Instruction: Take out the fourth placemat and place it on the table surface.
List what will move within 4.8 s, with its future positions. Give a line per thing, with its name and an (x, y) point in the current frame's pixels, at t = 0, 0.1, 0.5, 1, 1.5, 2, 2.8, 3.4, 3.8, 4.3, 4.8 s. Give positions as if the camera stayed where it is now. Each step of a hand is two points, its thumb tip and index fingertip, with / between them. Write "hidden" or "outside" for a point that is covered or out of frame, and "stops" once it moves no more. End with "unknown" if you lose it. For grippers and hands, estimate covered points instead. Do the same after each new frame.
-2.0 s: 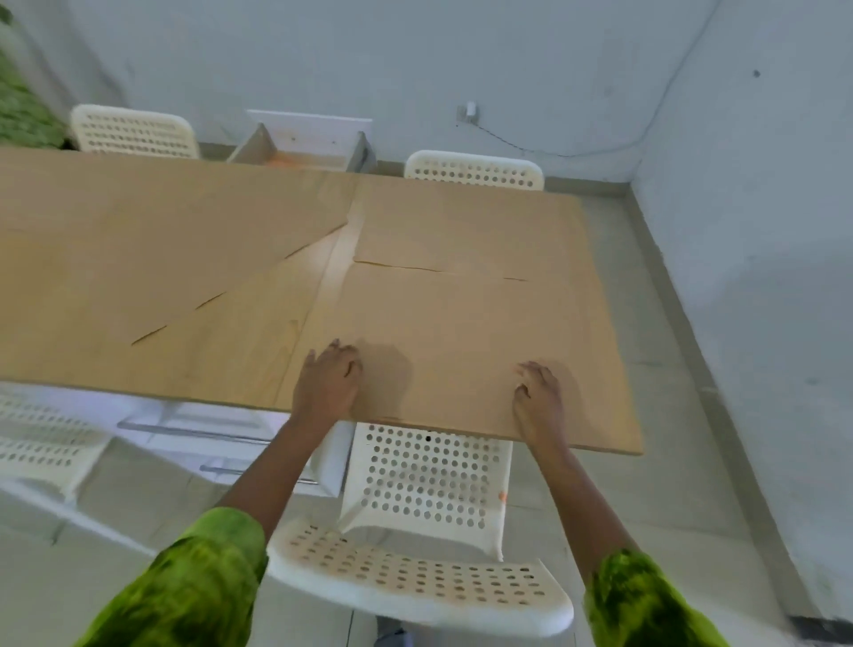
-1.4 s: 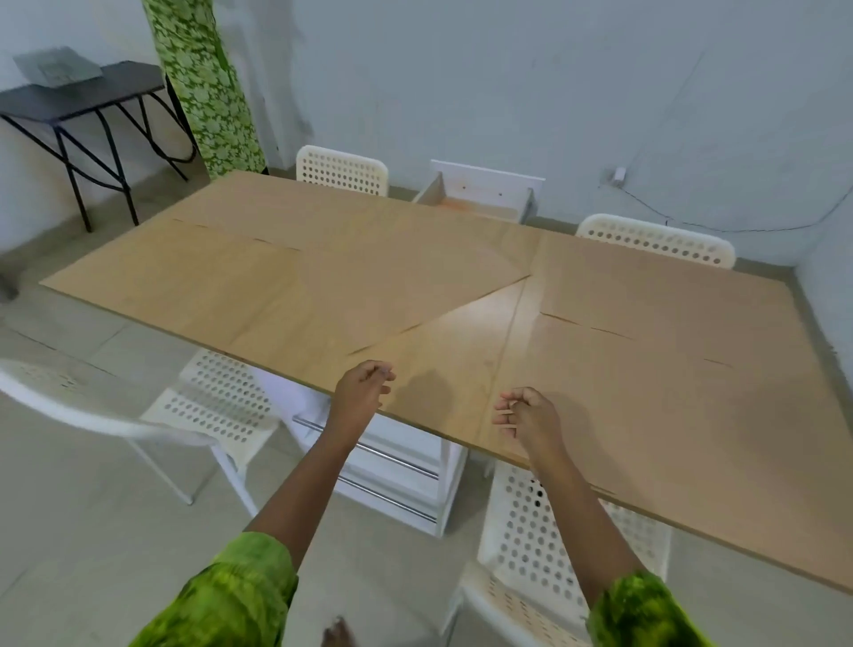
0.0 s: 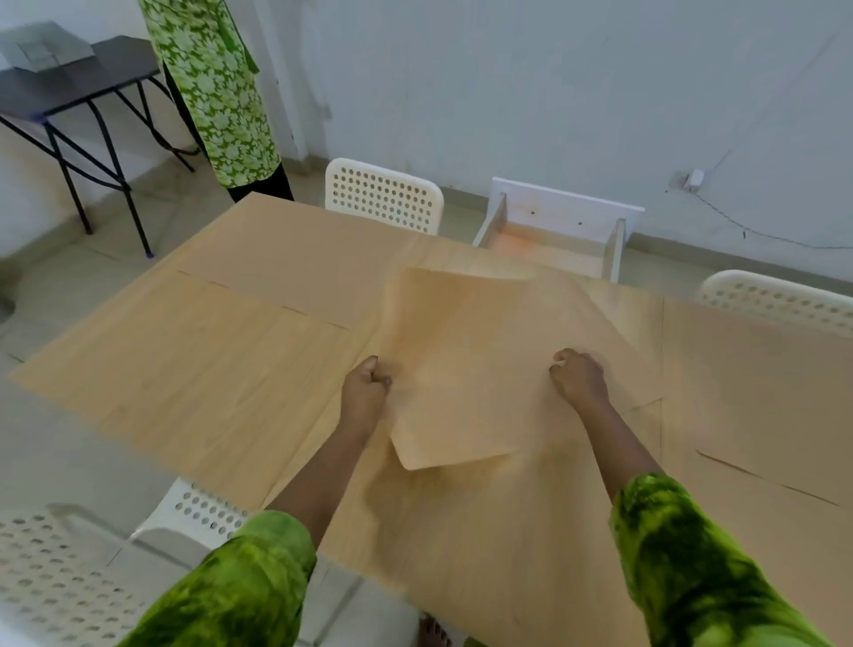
tan rectangular placemat: (482, 360) (468, 348) (363, 354) (241, 378) (210, 385) (213, 370) stops
left hand: (388, 388)/(403, 372) (364, 380)/(376, 360) (212, 368)/(222, 351) (66, 358)/(79, 320) (58, 347)/(78, 324) (89, 336)/(102, 321) (89, 336)/(105, 321) (92, 335)/(110, 321) (115, 338)/(123, 315) (133, 325)/(144, 300) (194, 321)/(225, 305)
right hand: (559, 366)/(559, 355) (565, 360)/(569, 346) (500, 356)/(494, 353) (357, 400)/(351, 395) (298, 413)/(304, 406) (283, 408)/(317, 392) (283, 407)/(314, 399) (286, 401)/(313, 384) (228, 390)/(268, 373) (212, 368)/(253, 351) (207, 326)/(234, 306)

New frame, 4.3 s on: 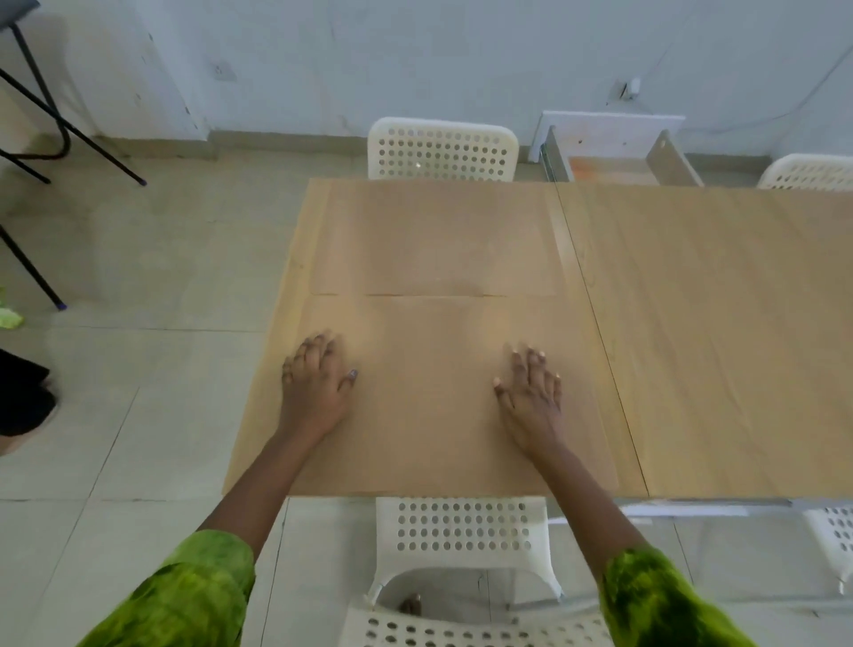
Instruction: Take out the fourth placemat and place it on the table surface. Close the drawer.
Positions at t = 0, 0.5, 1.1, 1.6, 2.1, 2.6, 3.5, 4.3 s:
left hand: (354, 366)/(333, 335) (411, 338)/(409, 312) (391, 367)/(383, 332) (409, 426)/(402, 396) (326, 412)/(316, 378) (366, 440)/(361, 412) (8, 427)/(45, 413) (82, 159)/(101, 158)
right hand: (499, 376)/(519, 344) (422, 339)/(428, 308) (475, 366)/(487, 334) (450, 424)/(466, 383) (545, 417)/(566, 384) (549, 443)/(537, 412) (193, 447)/(160, 442) (180, 178)/(162, 173)

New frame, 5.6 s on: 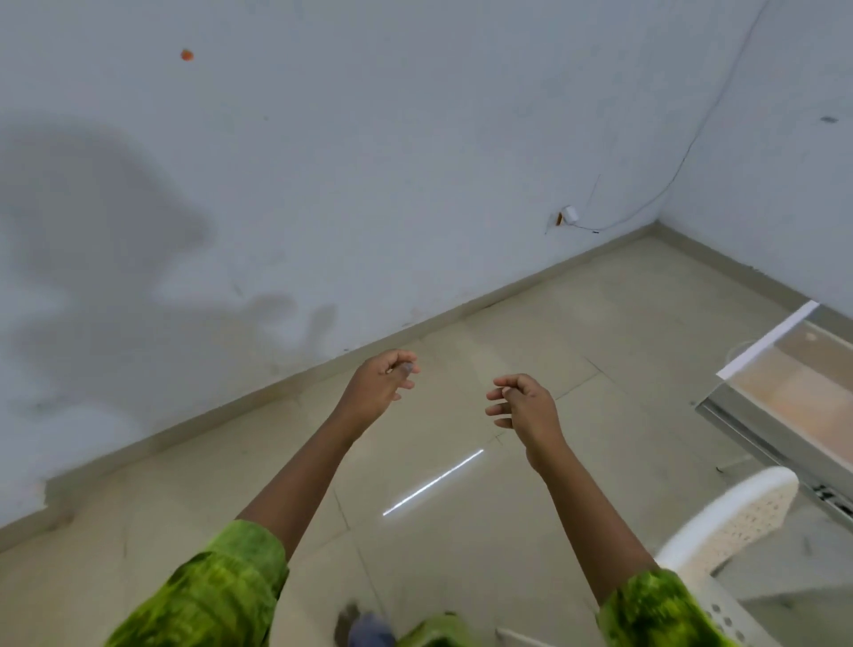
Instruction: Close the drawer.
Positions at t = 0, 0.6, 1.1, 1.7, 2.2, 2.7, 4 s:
white drawer with metal handle: (800, 394) (800, 394) (800, 394) (800, 394) (800, 394) (837, 393) outside
left hand: (406, 363)/(416, 359) (518, 248)/(527, 251) (638, 226)/(647, 230) (719, 218)/(725, 225) (773, 269)/(773, 277) (833, 288)/(798, 319) outside
right hand: (510, 393)/(495, 385) (581, 299)/(572, 288) (683, 278)/(676, 268) (738, 271)/(739, 262) (746, 311)/(754, 305) (761, 343)/(741, 366) outside

